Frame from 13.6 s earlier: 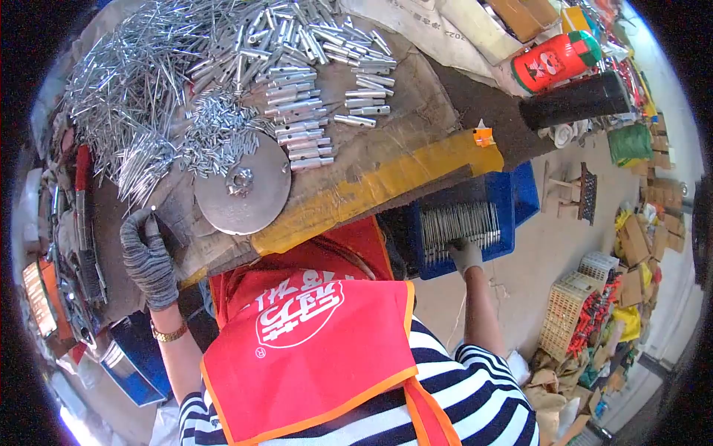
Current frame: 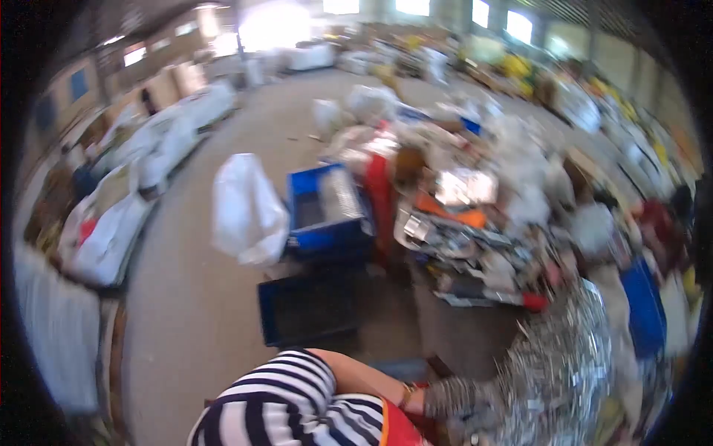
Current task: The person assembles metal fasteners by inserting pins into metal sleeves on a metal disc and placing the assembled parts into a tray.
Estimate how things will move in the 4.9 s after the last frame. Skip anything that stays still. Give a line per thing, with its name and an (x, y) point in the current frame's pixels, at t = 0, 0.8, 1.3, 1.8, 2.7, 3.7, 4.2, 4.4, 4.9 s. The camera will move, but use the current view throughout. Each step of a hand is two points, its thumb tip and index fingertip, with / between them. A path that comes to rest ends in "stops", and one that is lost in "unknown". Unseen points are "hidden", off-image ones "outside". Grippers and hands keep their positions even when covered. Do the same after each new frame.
hammer with dark handle: hidden (455, 384) (455, 384) (455, 384) (455, 384) (455, 384) (455, 384) (455, 384) (462, 409)
left hand: (478, 413)/(489, 410) (467, 438)/(478, 441) (475, 445)/outside outside outside outside outside unknown
right hand: (468, 439)/(480, 433) outside outside outside outside outside outside unknown

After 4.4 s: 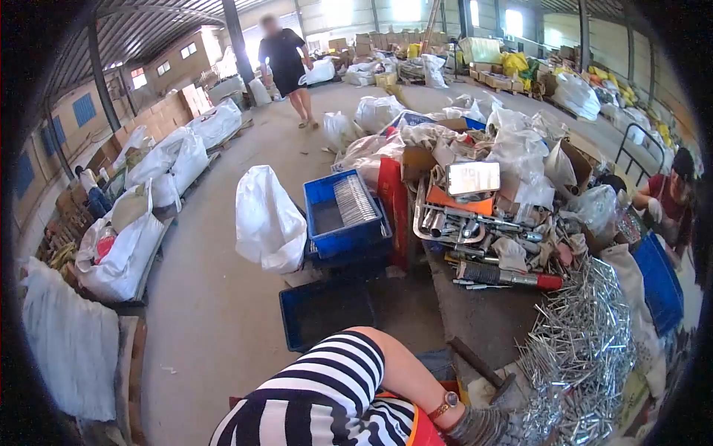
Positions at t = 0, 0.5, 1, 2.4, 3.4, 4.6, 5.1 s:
hammer with dark handle: (479, 366) (493, 391) (509, 420) (535, 400) stops
thin metal pin: hidden hidden hidden hidden (513, 356) (516, 370) (513, 430)

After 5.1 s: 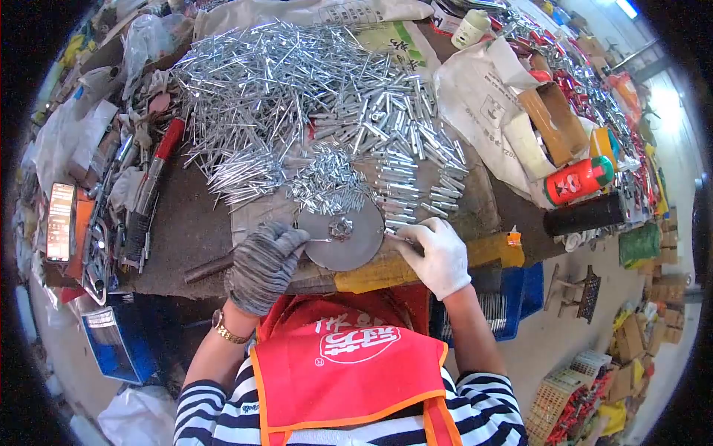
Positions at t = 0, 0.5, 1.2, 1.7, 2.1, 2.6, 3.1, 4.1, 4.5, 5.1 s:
hammer with dark handle: (221, 264) (221, 264) (221, 264) (221, 264) (221, 264) (221, 264) (221, 264) (329, 253) (304, 245) (256, 248)
thin metal pin: (317, 240) (332, 243) (337, 248) (331, 246) (334, 246) (350, 251) hidden hidden (330, 244) (317, 239)
metal sleeve: (394, 234) (360, 248) (356, 249) (356, 249) (357, 248) (366, 252) (363, 251) (366, 248) (355, 248) (352, 246)
left hand: (295, 247)/(301, 235) (310, 254)/(316, 240) (316, 256)/(322, 244) (322, 215)/(328, 205) (330, 224)/(342, 208) (346, 253)/(349, 242) (343, 261)/(347, 243) (314, 273)/(323, 248) (295, 263)/(312, 229) (250, 199)/(248, 188)
right hand: (400, 245)/(405, 236) (370, 258)/(371, 246) (363, 259)/(365, 245) (363, 257)/(367, 245) (362, 257)/(366, 247) (364, 258)/(367, 244) (364, 258)/(366, 245) (361, 255)/(361, 236) (360, 259)/(355, 245) (353, 247)/(355, 244)

